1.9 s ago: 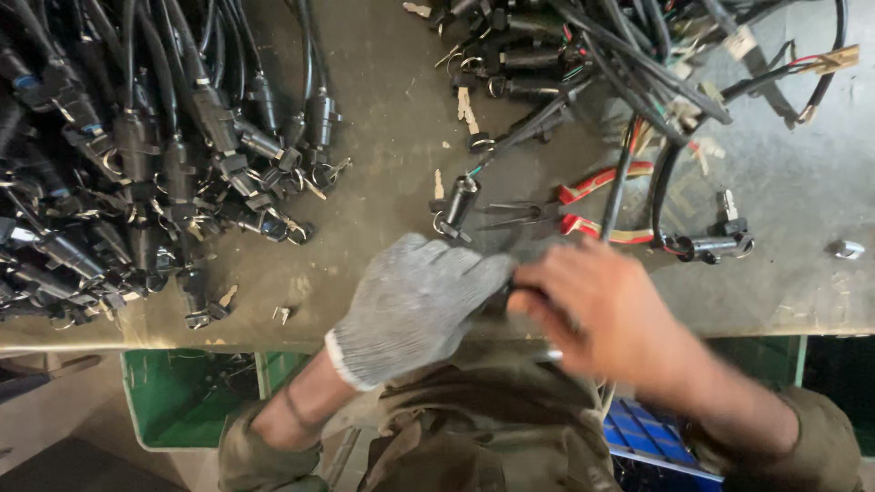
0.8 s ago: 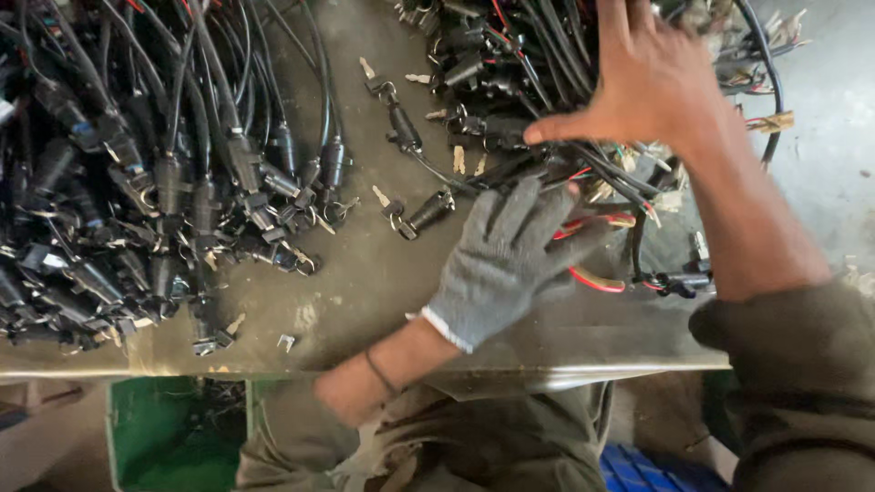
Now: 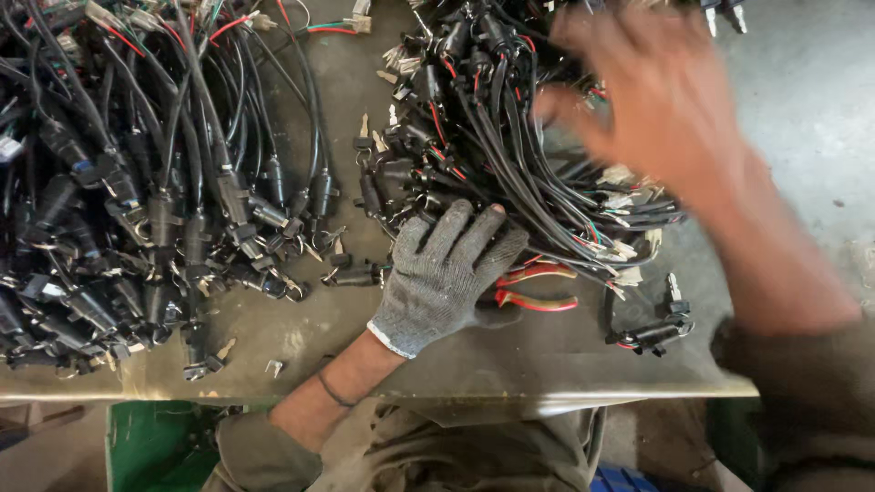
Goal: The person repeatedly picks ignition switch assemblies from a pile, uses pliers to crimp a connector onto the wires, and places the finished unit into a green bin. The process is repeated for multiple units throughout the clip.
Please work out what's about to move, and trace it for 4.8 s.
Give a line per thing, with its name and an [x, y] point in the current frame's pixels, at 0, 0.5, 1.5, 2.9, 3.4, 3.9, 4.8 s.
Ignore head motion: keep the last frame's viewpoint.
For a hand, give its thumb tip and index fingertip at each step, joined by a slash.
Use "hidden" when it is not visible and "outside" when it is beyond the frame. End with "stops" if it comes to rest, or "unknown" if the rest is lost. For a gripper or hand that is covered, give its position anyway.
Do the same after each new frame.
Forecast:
heap of wired ignition switches: [513, 157] [502, 163] [502, 163] [502, 163] [502, 163] [497, 132] outside
left hand: [499, 295]/[515, 233] [497, 288]/[511, 230] [510, 285]/[524, 231] [536, 262]/[541, 188] [529, 264]/[540, 189] [539, 255]/[538, 177] [592, 1]/outside
right hand: [542, 126]/[567, 39] [534, 13]/outside [508, 46]/[556, 42] outside unknown

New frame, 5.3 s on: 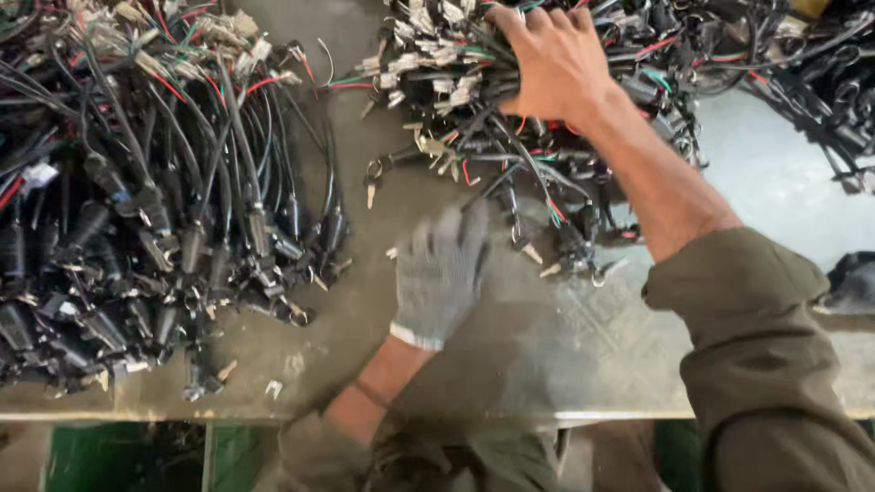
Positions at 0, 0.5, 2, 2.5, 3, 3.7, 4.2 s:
red-handled long-nose pliers: [531, 299] [531, 299] [531, 299] [531, 299] [572, 164] [553, 173] [581, 185]
heap of wired ignition switches: [513, 130] [528, 133] [548, 193] stops
bunch of wired ignition switches: [627, 45] [524, 68] hidden hidden hidden hidden hidden
left hand: [479, 243]/[474, 204] [560, 242]/[561, 180] [530, 380]/[516, 323] [469, 373]/[454, 327] [525, 357]/[533, 313] [516, 363]/[523, 318] [520, 349]/[527, 300]

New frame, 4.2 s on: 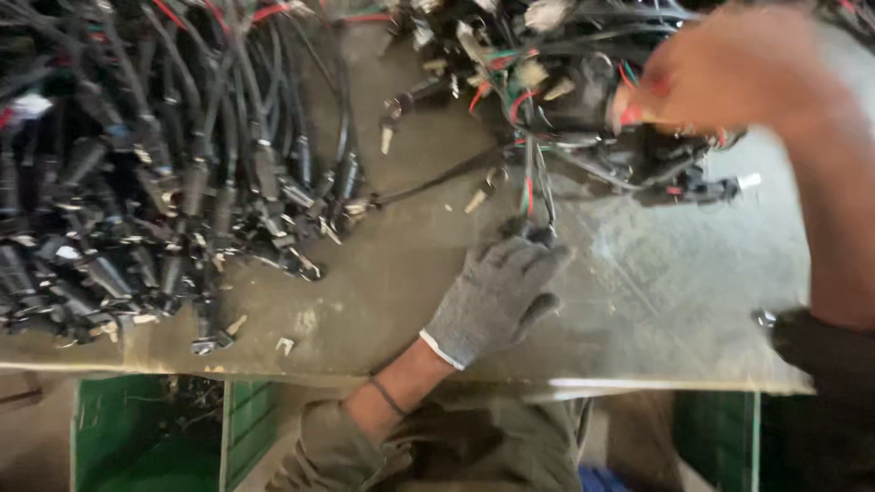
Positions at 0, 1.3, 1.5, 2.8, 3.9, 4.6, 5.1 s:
red-handled long-nose pliers: [636, 112] [620, 244] stops
black ignition switch with cable: hidden [828, 97] [629, 294] [573, 357] [539, 284] [537, 295] [532, 307]
left hand: [553, 304]/[564, 249] [603, 332]/[605, 271] [608, 333]/[614, 276] [637, 444]/[644, 420] [510, 306]/[504, 278] [530, 304]/[521, 261] [531, 327]/[549, 288]
right hand: [636, 87]/[679, 84] [792, 93]/[801, 99] [650, 264]/[637, 260] [823, 380]/[707, 384] [524, 314]/[527, 264] [538, 311]/[534, 278] [525, 321]/[519, 329]

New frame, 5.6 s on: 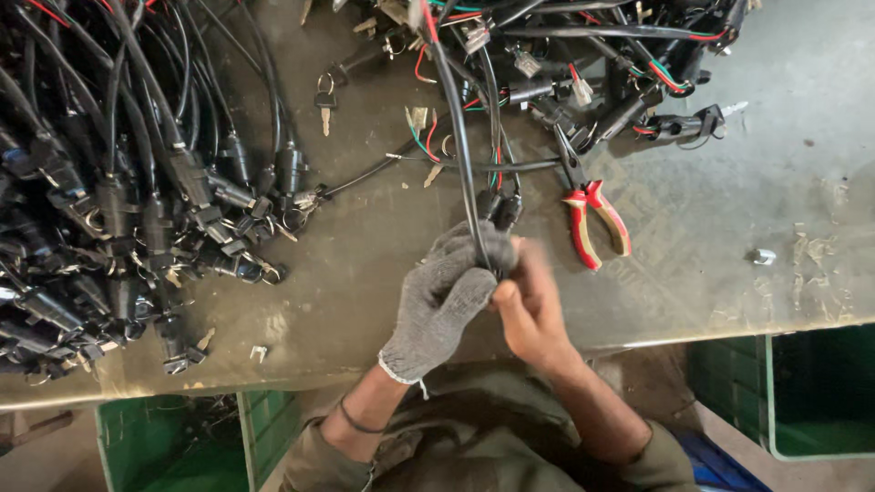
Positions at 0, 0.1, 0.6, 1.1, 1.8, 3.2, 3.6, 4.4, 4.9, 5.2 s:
red-handled long-nose pliers: [587, 202] [587, 202] [634, 230] [541, 276] [522, 285] [534, 262] [591, 236] [609, 230] [602, 276] [567, 281]
black ignition switch with cable: [495, 267] [490, 263] [452, 275] [498, 298] [469, 304] [454, 283] hidden hidden hidden hidden
black ignition switch with cable: [625, 115] [625, 115] [625, 115] [625, 115] [625, 115] [625, 115] [618, 128] [478, 266] [507, 271] [506, 264]
left hand: [490, 285]/[499, 257] [477, 282]/[487, 241] [460, 278]/[474, 256] [486, 284]/[506, 239] [493, 309]/[466, 239] [479, 284]/[461, 218] [410, 256]/[373, 198] [485, 297]/[492, 241] [534, 282]/[512, 245] [505, 279]/[496, 244]
right hand: [497, 281]/[498, 259] [507, 275]/[513, 252] [590, 248]/[599, 225] [511, 273]/[534, 249] [507, 287]/[514, 260] [521, 278]/[542, 235] [564, 139]/[573, 126] [576, 261]/[610, 209] [557, 277]/[561, 288] [542, 283]/[557, 272]

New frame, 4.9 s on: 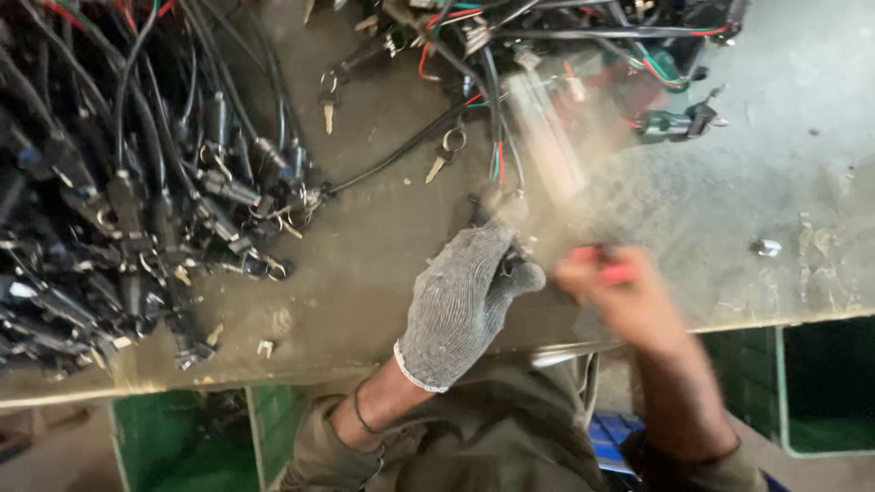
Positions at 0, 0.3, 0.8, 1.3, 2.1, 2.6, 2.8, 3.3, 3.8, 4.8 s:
red-handled long-nose pliers: [604, 267] [569, 272] [560, 233] [674, 176] [684, 201] [556, 268] [549, 262] [545, 269] [635, 195] [648, 199]
black ignition switch with cable: [509, 262] [507, 255] [419, 249] [227, 129] stops
black ignition switch with cable: [509, 210] [509, 210] [509, 210] [500, 227] [428, 284] [507, 263] [500, 254] [488, 287] hidden hidden
black ignition switch with cable: [485, 209] [485, 209] [485, 209] [485, 209] [485, 209] [485, 209] [485, 209] [485, 209] [485, 209] [431, 264]
left hand: [535, 272]/[513, 235] [507, 271]/[496, 235] [430, 253]/[417, 199] [526, 268]/[486, 190] [455, 301]/[451, 256] [520, 286]/[505, 224] [508, 274]/[495, 233] [501, 319]/[484, 262] [471, 268]/[425, 213] [433, 273]/[471, 250]
right hand: [560, 269]/[564, 280] [544, 275]/[559, 264] [531, 239]/[573, 222] [491, 161]/[501, 165] [660, 208]/[696, 206] [536, 271]/[546, 249] [535, 259]/[564, 261] [541, 269]/[553, 248] [589, 205]/[640, 178] [461, 331]/[463, 309]

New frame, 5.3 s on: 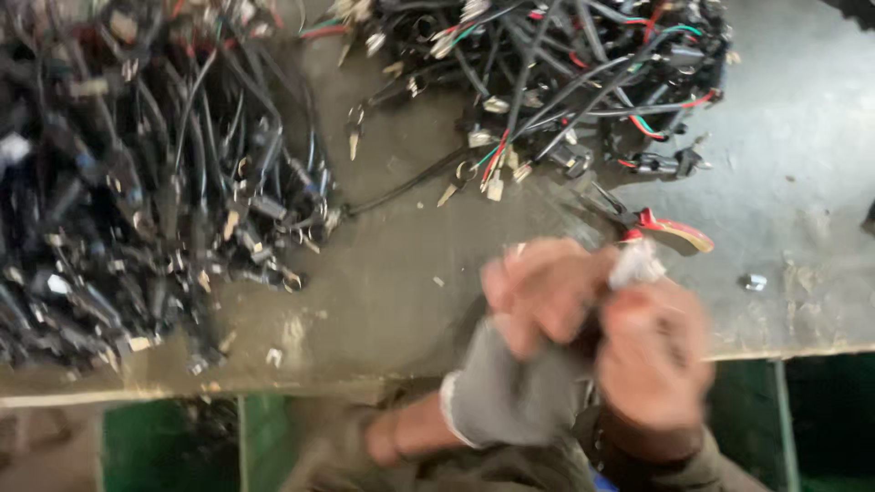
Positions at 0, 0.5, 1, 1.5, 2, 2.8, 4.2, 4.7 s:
red-handled long-nose pliers: [643, 225] [643, 225] [643, 225] [643, 225] [643, 225] [643, 225] [545, 284] [532, 287]
black ignition switch with cable: [588, 348] [506, 327] [504, 274] [505, 285] [506, 282] [495, 270] [497, 300] [481, 299]
left hand: [556, 330]/[567, 285] [510, 317]/[535, 319] [475, 265]/[473, 246] [500, 300]/[488, 265] [501, 291]/[498, 254] [486, 285]/[491, 251] [479, 294]/[491, 259] [498, 329]/[489, 252]
right hand: [627, 266]/[629, 252] [758, 181]/[765, 150] [510, 290]/[513, 257] [522, 295]/[506, 265] [510, 297]/[506, 266] [496, 276]/[493, 287] [530, 290]/[538, 269] [523, 286]/[540, 268]

